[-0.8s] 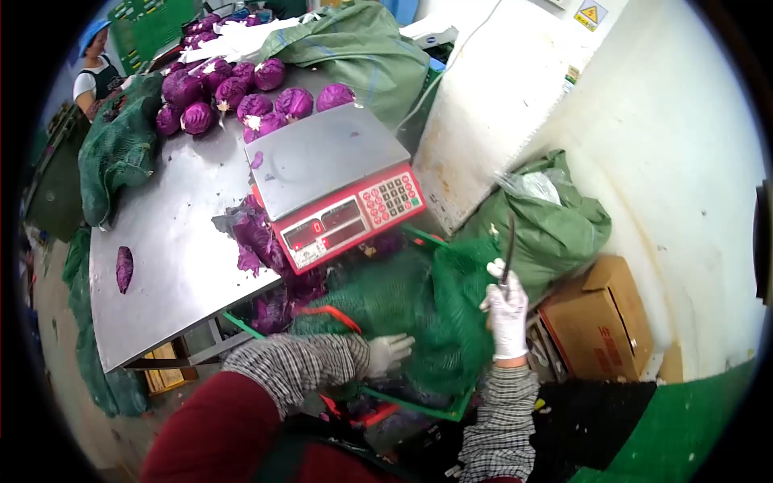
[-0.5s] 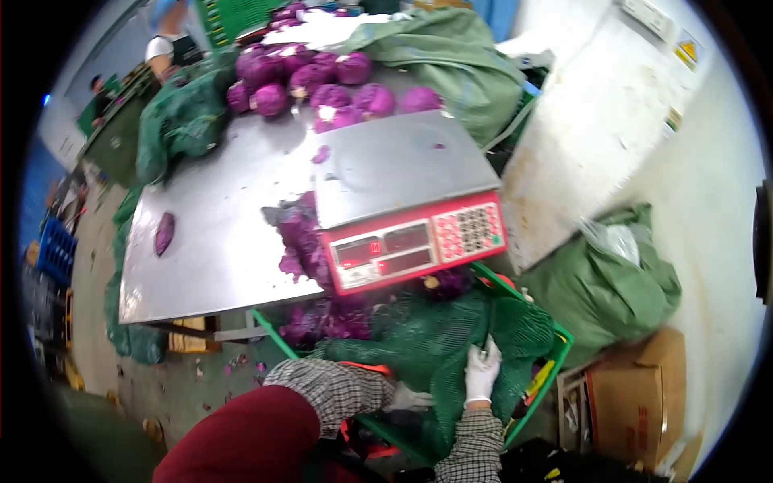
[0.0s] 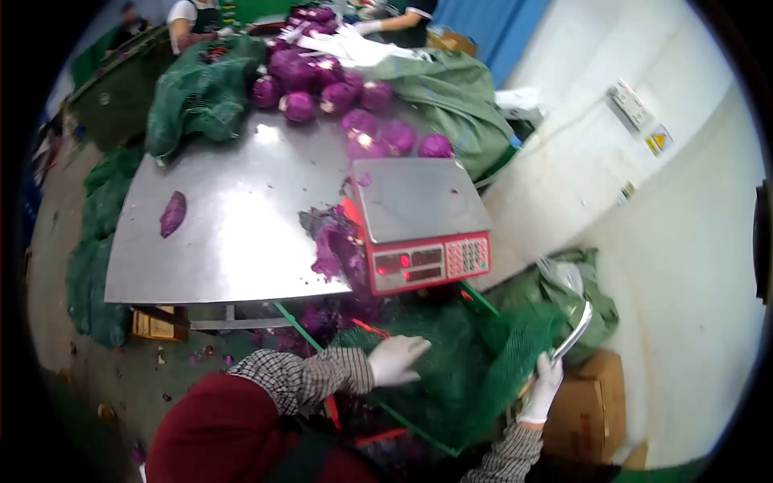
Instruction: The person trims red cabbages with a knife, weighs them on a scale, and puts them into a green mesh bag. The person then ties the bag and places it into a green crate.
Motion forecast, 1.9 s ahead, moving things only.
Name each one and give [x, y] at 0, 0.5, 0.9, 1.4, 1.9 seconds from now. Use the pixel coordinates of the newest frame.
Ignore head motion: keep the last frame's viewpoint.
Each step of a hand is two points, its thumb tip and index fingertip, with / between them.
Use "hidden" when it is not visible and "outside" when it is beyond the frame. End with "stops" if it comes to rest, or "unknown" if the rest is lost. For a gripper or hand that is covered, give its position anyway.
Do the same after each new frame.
green mesh bag: [465, 360] [510, 360] [523, 328] [276, 193] [325, 309]
curved knife with wooden handle: [564, 347] [681, 367] [741, 321] [651, 188] [534, 465]
left hand: [422, 370]/[426, 354] [536, 227]/[543, 219] unknown
right hand: [542, 354]/[544, 347] [669, 361]/[663, 355] [723, 325]/[715, 315] [599, 196]/[581, 173] [525, 457]/[518, 454]

